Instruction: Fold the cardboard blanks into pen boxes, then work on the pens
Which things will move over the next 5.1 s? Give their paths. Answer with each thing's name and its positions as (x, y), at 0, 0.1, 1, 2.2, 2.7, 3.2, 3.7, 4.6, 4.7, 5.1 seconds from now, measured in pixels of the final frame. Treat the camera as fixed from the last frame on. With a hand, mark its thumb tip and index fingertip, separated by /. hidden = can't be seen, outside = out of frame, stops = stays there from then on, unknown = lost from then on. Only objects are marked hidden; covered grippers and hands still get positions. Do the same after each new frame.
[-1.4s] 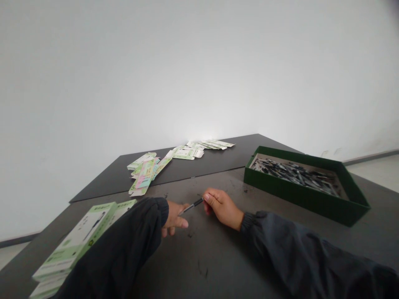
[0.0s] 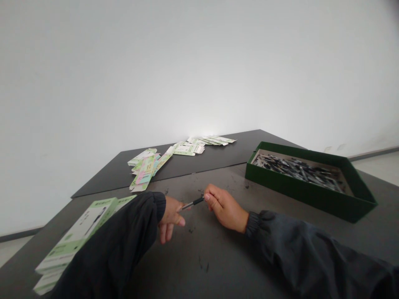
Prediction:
left hand: (183, 226)/(188, 208) (183, 225)/(189, 207) (184, 226)/(188, 211) (182, 229)/(190, 219) (185, 229)/(189, 219) (185, 228)/(190, 217) (185, 230)/(190, 217) (183, 232)/(189, 222) stops
right hand: (207, 196)/(209, 203) (207, 196)/(209, 204) (207, 193)/(210, 209) (207, 201)/(211, 211) (206, 196)/(209, 210) (206, 194)/(211, 208) (206, 195)/(210, 209) (205, 199)/(209, 209) (206, 199)/(209, 208) (206, 205)/(202, 203)

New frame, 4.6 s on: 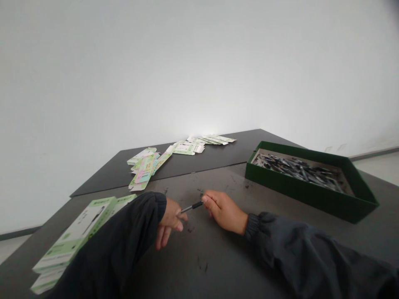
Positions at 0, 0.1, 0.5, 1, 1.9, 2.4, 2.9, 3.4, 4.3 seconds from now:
left hand: (182, 232)/(188, 222) (183, 232)/(189, 223) (183, 229)/(190, 221) (184, 231)/(190, 221) (184, 231)/(191, 220) (183, 226)/(188, 212) stops
right hand: (205, 199)/(208, 209) (206, 198)/(208, 208) (205, 205)/(201, 202) (206, 207)/(206, 204) (207, 209)/(209, 208) (208, 206)/(206, 201) (206, 207)/(209, 208) (206, 208)/(210, 209) (205, 199)/(207, 210)

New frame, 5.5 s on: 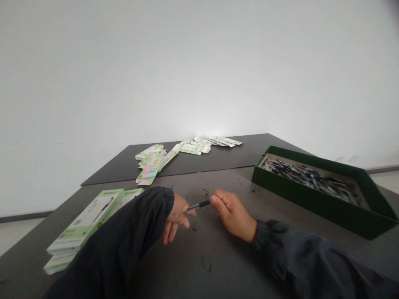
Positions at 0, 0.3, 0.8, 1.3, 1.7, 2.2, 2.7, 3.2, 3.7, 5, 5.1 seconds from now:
left hand: (189, 228)/(197, 216) (189, 230)/(196, 219) (189, 228)/(195, 219) (188, 229)/(194, 217) (188, 229)/(196, 218) (189, 230)/(196, 218) (188, 231)/(194, 219) (189, 232)/(197, 218) (189, 236)/(197, 233) (187, 230)/(195, 222) (187, 229)/(194, 222)

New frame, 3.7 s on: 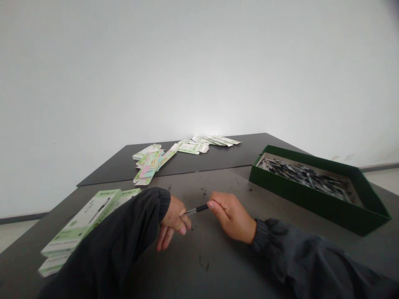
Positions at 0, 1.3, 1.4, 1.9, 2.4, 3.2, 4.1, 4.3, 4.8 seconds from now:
left hand: (186, 236)/(194, 233) (184, 230)/(193, 222) (184, 230)/(192, 221) (184, 229)/(189, 220) (184, 231)/(190, 224) (185, 233)/(192, 229) (185, 231)/(191, 223) (184, 231)/(191, 222) (185, 232)/(192, 228)
right hand: (210, 204)/(217, 213) (209, 198)/(214, 212) (209, 198)/(212, 211) (207, 199)/(209, 210) (207, 197)/(211, 213) (209, 202)/(212, 210) (209, 195)/(214, 214) (207, 196)/(213, 211) (207, 200)/(213, 212)

